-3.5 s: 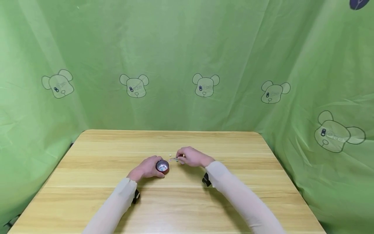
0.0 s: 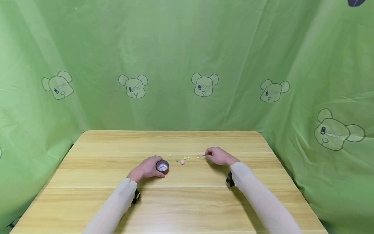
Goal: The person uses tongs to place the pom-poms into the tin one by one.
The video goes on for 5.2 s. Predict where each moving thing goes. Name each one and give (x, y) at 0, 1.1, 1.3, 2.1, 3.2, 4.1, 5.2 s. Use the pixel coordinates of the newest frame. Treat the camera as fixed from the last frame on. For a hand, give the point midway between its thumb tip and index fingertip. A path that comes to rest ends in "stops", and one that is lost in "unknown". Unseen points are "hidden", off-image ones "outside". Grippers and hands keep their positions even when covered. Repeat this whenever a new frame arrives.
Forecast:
small metal tongs: (205, 155) (205, 156) (205, 156) (204, 155) (188, 156) (178, 157) (171, 161)
pale yellow pom-pom: (198, 157) (198, 157) (198, 157) (197, 157) (181, 157) (171, 158) (164, 163)
right hand: (214, 156) (213, 157) (213, 157) (213, 156) (197, 156) (187, 156) (181, 160)

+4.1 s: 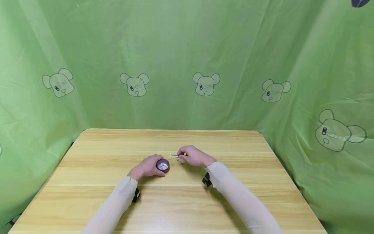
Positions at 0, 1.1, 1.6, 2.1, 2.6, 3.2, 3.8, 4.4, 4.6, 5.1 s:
small metal tongs: (178, 156) (171, 160) (172, 160) (182, 155) (192, 153) (196, 154) stops
pale yellow pom-pom: (171, 157) (164, 162) hidden hidden hidden hidden hidden hidden hidden hidden
right hand: (187, 156) (181, 160) (182, 159) (191, 155) (201, 153) (205, 155) stops

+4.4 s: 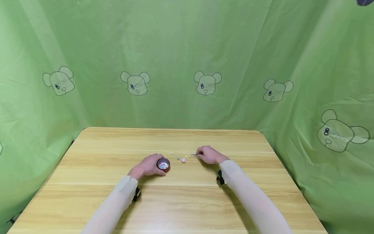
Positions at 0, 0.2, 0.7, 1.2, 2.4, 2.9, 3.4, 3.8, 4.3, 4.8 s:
small metal tongs: (196, 155) (196, 155) (196, 155) (198, 154) (185, 155) (178, 157) (174, 160) (173, 160) (172, 160) (175, 158)
small yellow pom-pom: (190, 155) (190, 155) (190, 155) (191, 155) (178, 156) (171, 159) (168, 162) (167, 162) hidden hidden
right hand: (205, 155) (205, 155) (206, 155) (207, 155) (194, 156) (188, 158) (185, 159) (183, 160) (182, 160) (185, 157)

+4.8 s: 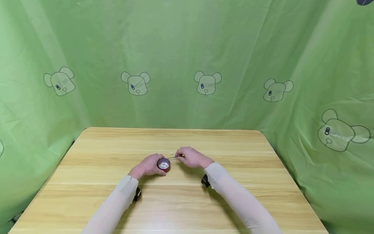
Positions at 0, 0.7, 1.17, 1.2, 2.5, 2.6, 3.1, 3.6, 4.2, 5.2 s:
small metal tongs: (175, 158) (191, 154) (192, 157) (192, 157) (190, 158) (190, 158) (189, 159) (189, 159) (190, 158) (184, 155)
right hand: (186, 157) (200, 154) (201, 156) (201, 156) (200, 158) (200, 158) (198, 158) (197, 159) (199, 158) (193, 155)

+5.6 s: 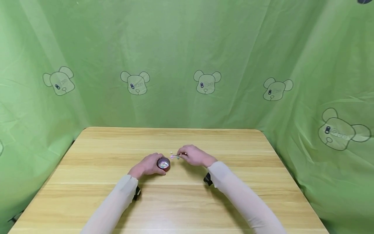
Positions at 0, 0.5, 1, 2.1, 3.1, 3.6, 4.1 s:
small metal tongs: (178, 155) (173, 158) (174, 158) (174, 161) (191, 154) stops
right hand: (187, 155) (183, 157) (183, 157) (185, 160) (199, 154) stops

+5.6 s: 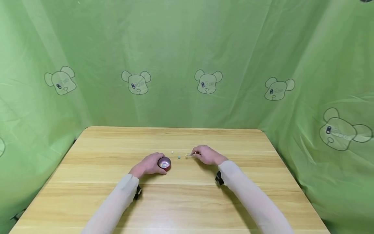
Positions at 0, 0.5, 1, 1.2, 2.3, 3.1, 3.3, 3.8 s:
small metal tongs: (192, 154) (190, 157) (183, 159) (179, 160) (173, 162) (174, 162) (174, 162) (175, 160)
small yellow pom-pom: (186, 155) (183, 158) (176, 160) (173, 161) (167, 163) (167, 163) (167, 163) hidden
right hand: (202, 154) (199, 156) (192, 159) (189, 159) (183, 162) (183, 161) stops

